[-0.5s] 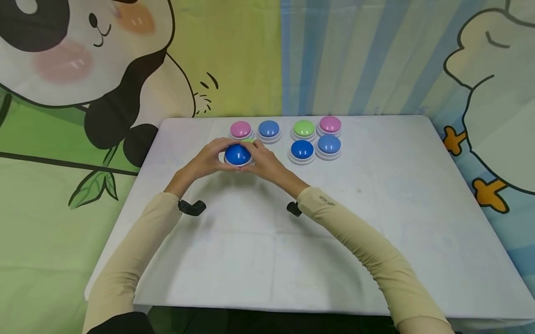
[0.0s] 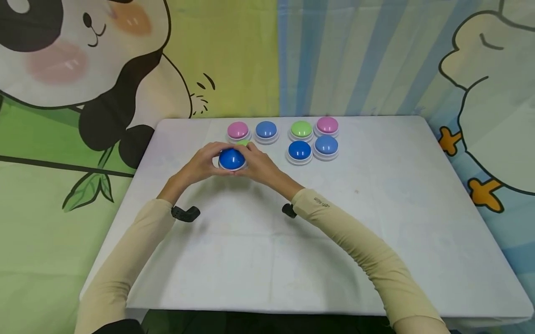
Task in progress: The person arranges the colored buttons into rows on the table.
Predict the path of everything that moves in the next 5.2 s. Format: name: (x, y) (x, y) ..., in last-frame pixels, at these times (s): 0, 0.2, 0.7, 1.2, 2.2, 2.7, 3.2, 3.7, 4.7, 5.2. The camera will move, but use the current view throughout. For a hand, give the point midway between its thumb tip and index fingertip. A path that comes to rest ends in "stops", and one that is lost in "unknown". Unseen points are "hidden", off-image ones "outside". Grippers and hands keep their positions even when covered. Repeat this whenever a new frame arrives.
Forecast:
dark blue button: (232, 160) (232, 166) (239, 177) stops
green button: (244, 146) (244, 146) (244, 146) (244, 146) (244, 146) (244, 146) (244, 146) (244, 150) (270, 145) (277, 149)
left hand: (231, 161) (232, 167) (240, 176) (238, 176) (238, 176) (238, 176) (237, 171) (242, 151) (269, 146) (276, 151)
right hand: (231, 161) (231, 166) (237, 176) (238, 175) (239, 178) (239, 177) (241, 173) (247, 153) (272, 146) (280, 151)

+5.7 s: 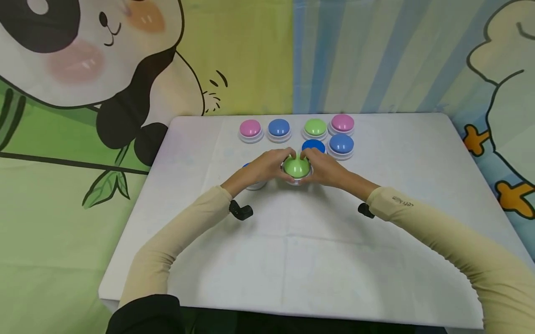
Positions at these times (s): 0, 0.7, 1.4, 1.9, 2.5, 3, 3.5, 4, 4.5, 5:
dark blue button: (313, 148) (313, 148) (313, 148) (313, 151) (319, 148) (336, 150) (352, 156) (354, 175) stops
left hand: (293, 170) (299, 173) (303, 156) (312, 150) (318, 147) (333, 150) (350, 156) (352, 176) stops
right hand: (298, 171) (300, 176) (303, 168) (310, 152) (316, 149) (332, 151) (350, 158) (352, 178) stops

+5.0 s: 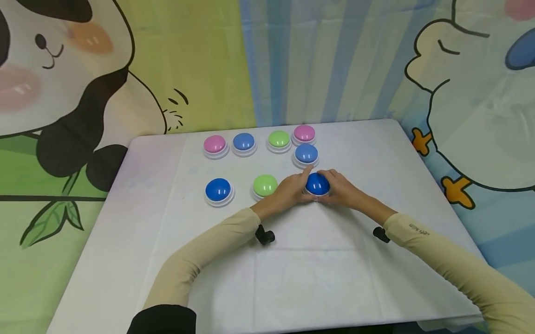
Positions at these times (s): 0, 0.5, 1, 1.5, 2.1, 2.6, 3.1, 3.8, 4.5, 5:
light blue button: (306, 155) (306, 155) (306, 155) (306, 155) (306, 157) (319, 154) (354, 154) (370, 177) (369, 180) (364, 182)
left hand: (314, 181) (314, 182) (313, 188) (312, 178) (304, 156) (316, 154) (350, 154) (366, 177) (367, 179) (331, 146)
right hand: (316, 187) (317, 186) (317, 187) (317, 176) (305, 158) (318, 155) (353, 155) (365, 177) (367, 179) (336, 158)

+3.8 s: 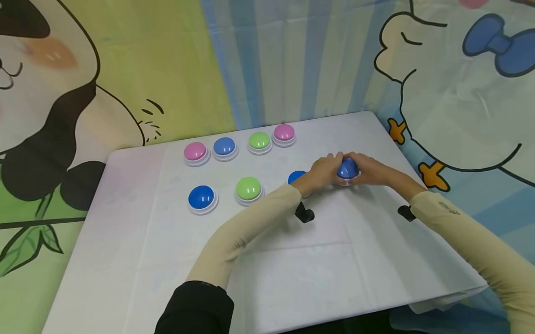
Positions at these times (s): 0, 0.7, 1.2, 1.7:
left hand: (345, 171) (346, 173) (308, 143) unknown
right hand: (344, 170) (346, 173) (313, 154) unknown

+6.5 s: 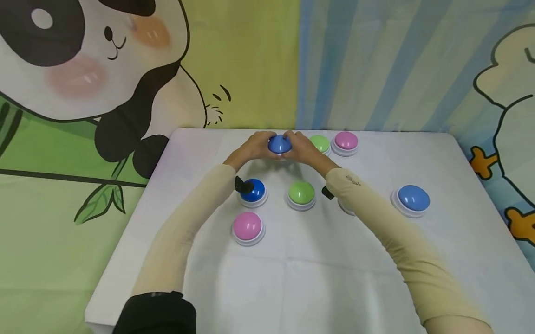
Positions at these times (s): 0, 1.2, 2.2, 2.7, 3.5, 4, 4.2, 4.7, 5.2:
light blue button: (279, 145) (301, 213) (298, 233) stops
green button: (319, 144) (319, 144) (319, 144) (319, 144) (319, 144) (319, 144) (318, 145) (316, 143) (308, 167)
left hand: (280, 150) (300, 216) (300, 235) (299, 235) (300, 228) (306, 142) (312, 144) (314, 145) (302, 168)
right hand: (282, 148) (299, 217) (295, 237) (295, 236) (301, 231) (319, 148) (317, 147) (311, 146) (301, 168)

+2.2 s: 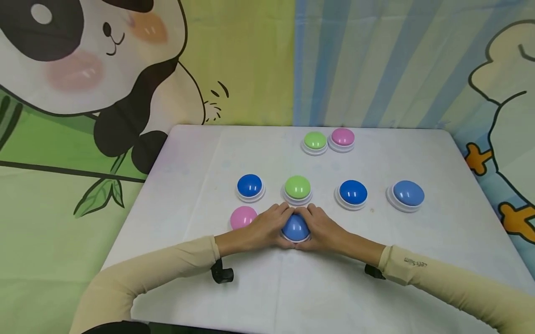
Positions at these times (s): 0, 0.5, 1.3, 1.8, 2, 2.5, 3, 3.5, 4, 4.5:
green button: (315, 142) (315, 142) (315, 142) (315, 142) (314, 141) (312, 139) (303, 162) (340, 157) (359, 180) (366, 215)
left hand: (296, 230) (296, 230) (296, 222) (303, 138) (309, 141) (311, 142) (299, 164) (336, 160) (355, 183) (360, 219)
right hand: (292, 231) (292, 230) (297, 225) (316, 144) (314, 143) (308, 142) (298, 164) (333, 160) (359, 184) (371, 226)

